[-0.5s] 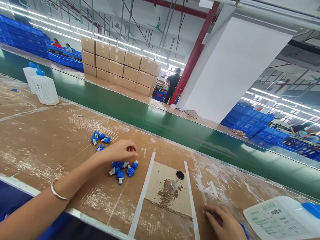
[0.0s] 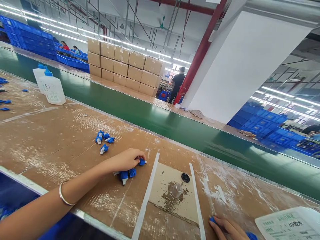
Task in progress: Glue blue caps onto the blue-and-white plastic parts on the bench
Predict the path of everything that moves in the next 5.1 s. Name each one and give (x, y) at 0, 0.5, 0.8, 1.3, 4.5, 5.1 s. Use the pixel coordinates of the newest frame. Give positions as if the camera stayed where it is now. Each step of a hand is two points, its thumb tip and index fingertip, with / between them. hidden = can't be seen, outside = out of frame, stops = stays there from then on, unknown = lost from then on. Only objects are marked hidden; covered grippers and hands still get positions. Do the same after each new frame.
blue-and-white plastic part: (142, 162) (142, 162) (141, 158) (161, 187) hidden hidden
small blue cap: hidden (204, 208) (180, 189) (174, 190) hidden hidden
blue-and-white plastic part: (127, 165) (127, 165) (127, 165) (127, 165) (146, 158) (157, 187)
small blue cap: hidden hidden hidden hidden (195, 204) (176, 191)
left hand: (139, 160)/(145, 162) (138, 163)/(149, 165) (146, 162)/(146, 162) (163, 179)/(167, 175) (151, 152)/(149, 162) (163, 176)/(168, 177)

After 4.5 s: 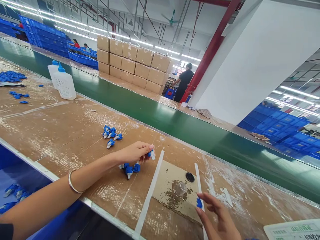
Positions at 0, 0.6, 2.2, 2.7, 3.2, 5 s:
blue-and-white plastic part: (151, 154) (162, 184) hidden hidden hidden hidden
small blue cap: (199, 203) (180, 189) hidden hidden hidden hidden
blue-and-white plastic part: (124, 158) (124, 158) (124, 158) (124, 158) (132, 149) (124, 134)
left hand: (156, 148)/(154, 159) (168, 172)/(172, 174) (132, 145)/(133, 141) (122, 160)/(131, 159) (131, 155)/(134, 153) (142, 146)/(144, 144)
right hand: (196, 202)/(199, 191) (183, 194)/(183, 183) unknown

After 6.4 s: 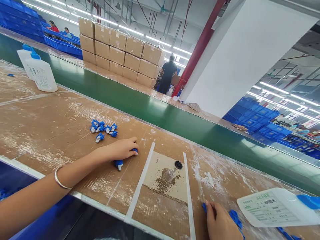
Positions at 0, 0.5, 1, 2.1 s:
blue-and-white plastic part: (135, 151) (131, 150) (135, 151) (149, 174)
small blue cap: (205, 207) (201, 205) (196, 202) (159, 177)
left hand: (136, 153)/(138, 154) (129, 153)/(137, 155) (134, 154)/(144, 152) (152, 179)/(159, 167)

